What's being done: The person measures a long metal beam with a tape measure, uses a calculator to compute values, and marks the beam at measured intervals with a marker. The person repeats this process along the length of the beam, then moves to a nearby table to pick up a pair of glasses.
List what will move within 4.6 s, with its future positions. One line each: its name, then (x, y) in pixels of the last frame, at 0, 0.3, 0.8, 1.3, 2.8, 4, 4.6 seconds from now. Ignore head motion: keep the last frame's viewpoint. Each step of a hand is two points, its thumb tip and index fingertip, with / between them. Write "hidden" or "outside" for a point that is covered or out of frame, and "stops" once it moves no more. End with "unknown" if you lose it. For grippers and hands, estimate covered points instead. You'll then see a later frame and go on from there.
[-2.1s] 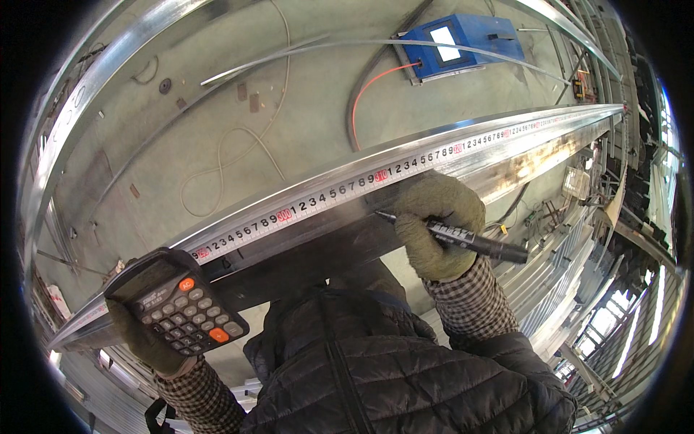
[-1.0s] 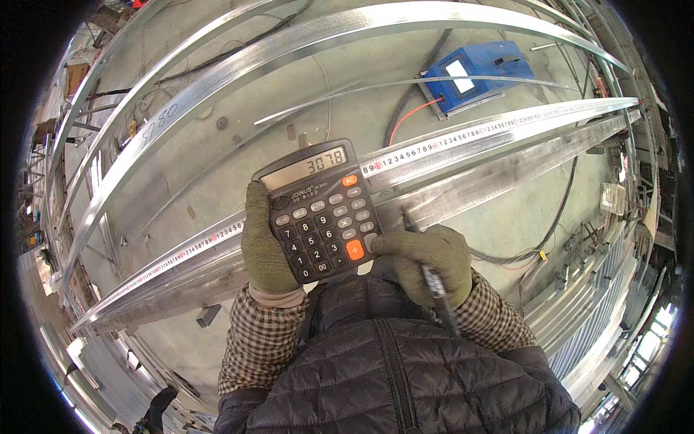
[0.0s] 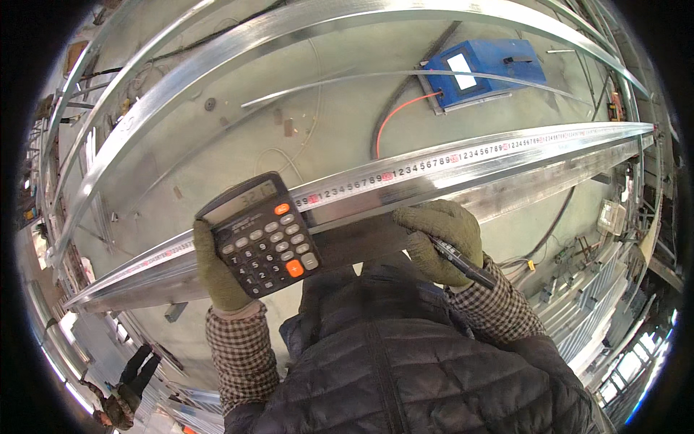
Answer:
black calculator with orange keys: (258, 235) (257, 239) (262, 242) (255, 249) (260, 246) (367, 203) (372, 204)
black marker pen: (451, 255) (452, 234) (456, 223) (459, 226) (473, 229) (513, 239) (509, 243)
left hand: (197, 223)/(234, 201) (196, 228)/(236, 203) (196, 231)/(234, 208) (190, 236)/(226, 213) (195, 229)/(237, 204) (303, 172)/(347, 156) (312, 170)/(361, 160)
right hand: (403, 238)/(401, 212) (412, 218)/(408, 199) (417, 202)/(414, 192) (415, 204)/(418, 192) (431, 216)/(436, 199) (481, 221)/(479, 204) (478, 223)/(472, 207)

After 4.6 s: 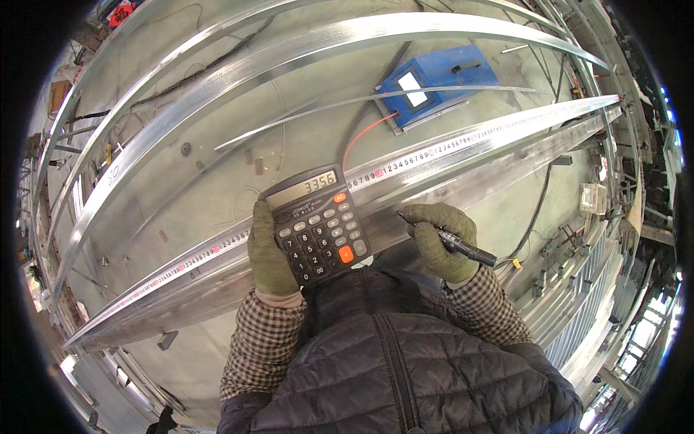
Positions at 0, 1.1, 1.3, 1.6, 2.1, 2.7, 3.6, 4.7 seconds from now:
black calculator with orange keys: (314, 225) (305, 237) (304, 237) (301, 243) (298, 244) (300, 240) (356, 211) (366, 196)
black marker pen: (450, 240) (450, 202) (461, 195) (462, 194) (460, 195) (470, 189) (458, 262) (508, 181)
left hand: (261, 202)/(301, 188) (242, 223)/(283, 205) (243, 224)/(282, 208) (236, 229)/(273, 212) (235, 233)/(270, 212) (238, 228)/(276, 210) (296, 176)/(350, 165) (308, 183)/(334, 165)
right hand: (414, 226)/(407, 213) (411, 194)/(411, 178) (423, 188)/(424, 174) (428, 183)/(430, 174) (423, 188)/(424, 175) (430, 185)/(436, 178) (422, 246)/(418, 234) (481, 182)/(474, 166)

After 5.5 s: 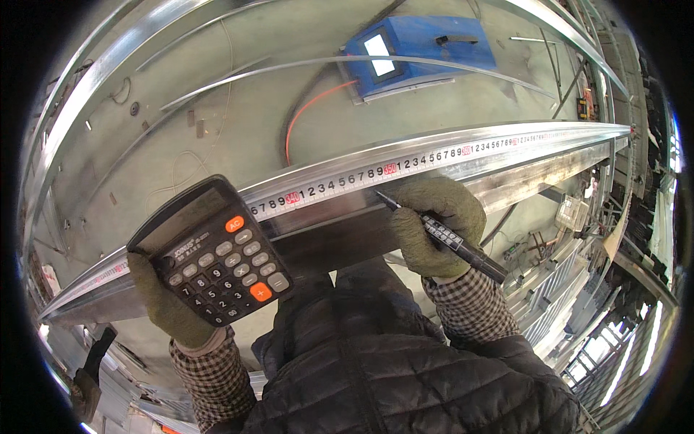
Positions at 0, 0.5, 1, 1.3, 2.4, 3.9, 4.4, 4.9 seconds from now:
black calculator with orange keys: (211, 253) (208, 259) (208, 259) (207, 258) (323, 255) (297, 230) stops
black marker pen: (444, 235) (454, 232) (456, 230) (461, 231) (472, 330) (522, 203) stops
left hand: (130, 260)/(168, 218) (127, 265)/(159, 222) (126, 268)/(157, 225) (127, 263)/(162, 221) (227, 215)/(318, 181) (204, 220)/(249, 180) (202, 225)/(241, 189) (202, 225)/(245, 185)
right hand: (391, 212)/(396, 196) (407, 200)/(415, 190) (401, 202)/(408, 188) (407, 204)/(417, 196) (424, 306)/(427, 302) (485, 180)/(493, 169) (494, 179)/(497, 167) (491, 179)/(495, 172)

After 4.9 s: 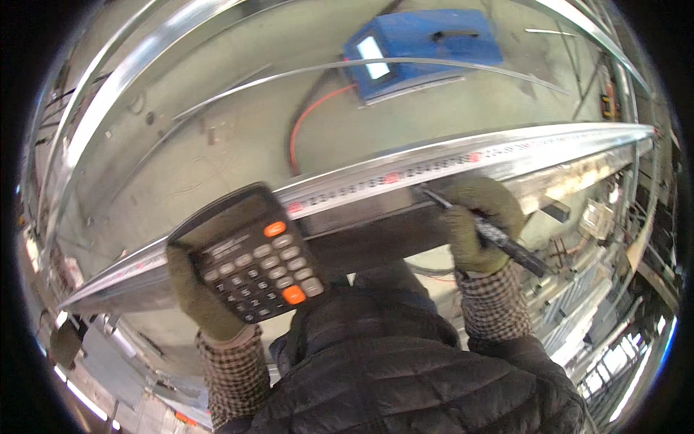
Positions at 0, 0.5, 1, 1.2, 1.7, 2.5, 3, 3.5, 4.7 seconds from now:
black calculator with orange keys: (248, 255) (243, 256) (240, 258) (240, 258) (243, 255) (323, 265) (431, 244) (386, 210) (370, 231)
black marker pen: (488, 231) (489, 232) (487, 230) (487, 229) (508, 230) (455, 357) (551, 284) (549, 251) (554, 206)
left hand: (165, 250)/(201, 214) (163, 253)/(204, 215) (161, 254)/(200, 215) (162, 254)/(200, 215) (164, 249)/(205, 210) (219, 237)/(304, 202) (341, 229)/(425, 175) (308, 184)/(358, 155) (276, 222)/(322, 181)
right hand: (446, 204)/(450, 195) (440, 205)/(443, 193) (437, 204)/(440, 189) (441, 198)/(443, 186) (459, 205)/(468, 199) (418, 326)/(409, 333) (523, 264)/(525, 257) (526, 226)/(523, 212) (518, 183)/(525, 172)

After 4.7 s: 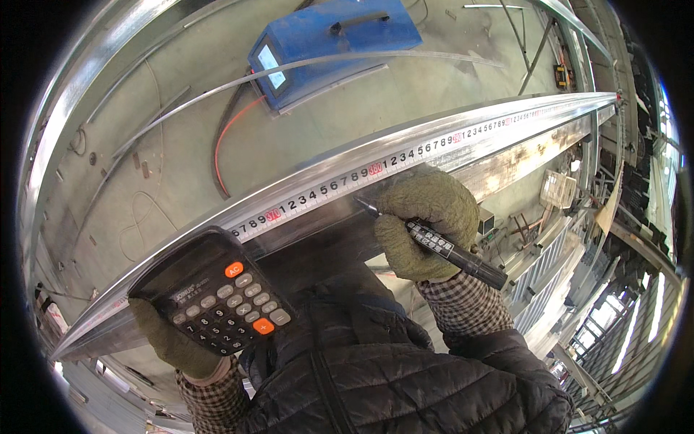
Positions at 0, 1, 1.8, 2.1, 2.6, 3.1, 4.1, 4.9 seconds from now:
black calculator with orange keys: (215, 293) (214, 293) (219, 294) (247, 304) (304, 291) (362, 242) (306, 225) (300, 227)
black marker pen: (435, 242) (430, 239) (465, 277) (436, 360) (464, 338) (520, 272) (505, 191) (505, 184)
left hand: (133, 303)/(162, 258) (134, 302)/(165, 259) (133, 296)/(183, 242) (139, 297)/(216, 237) (179, 291)/(260, 221) (241, 254)/(309, 179) (207, 236)/(256, 182) (201, 239)/(250, 181)
right hand: (377, 216)/(379, 203) (377, 207)/(380, 199) (412, 258)/(408, 246) (397, 346)/(376, 332) (413, 323)/(410, 338) (475, 265)/(481, 266) (465, 173)/(467, 153) (462, 165)/(463, 148)

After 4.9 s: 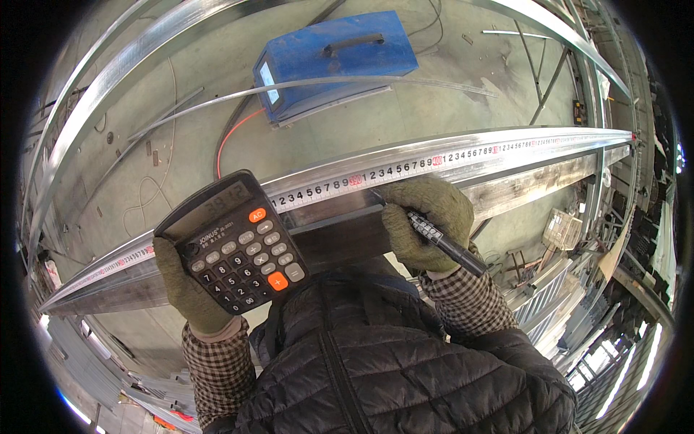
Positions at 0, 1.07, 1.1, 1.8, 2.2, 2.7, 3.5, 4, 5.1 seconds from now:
black calculator with orange keys: (231, 244) (281, 221) (284, 221) (300, 215) (293, 223) (287, 230) (277, 237) (275, 235) (395, 218)
black marker pen: (429, 231) (420, 308) (417, 307) (481, 256) (490, 222) (495, 217) (511, 209) (513, 208) (485, 296)
left hand: (157, 241)/(198, 203) (185, 189)/(269, 152) (186, 185)/(271, 149) (206, 178)/(285, 146) (204, 215)/(256, 176) (198, 225)/(246, 187) (190, 233)/(232, 188) (188, 230)/(231, 187) (324, 177)/(381, 152)
right hand: (383, 208)/(384, 190) (378, 279)/(367, 272) (375, 280)/(366, 271) (442, 228)/(437, 202) (448, 207)/(454, 186) (458, 192)/(461, 178) (472, 186)/(480, 174) (472, 183)/(480, 175) (455, 272)/(471, 257)

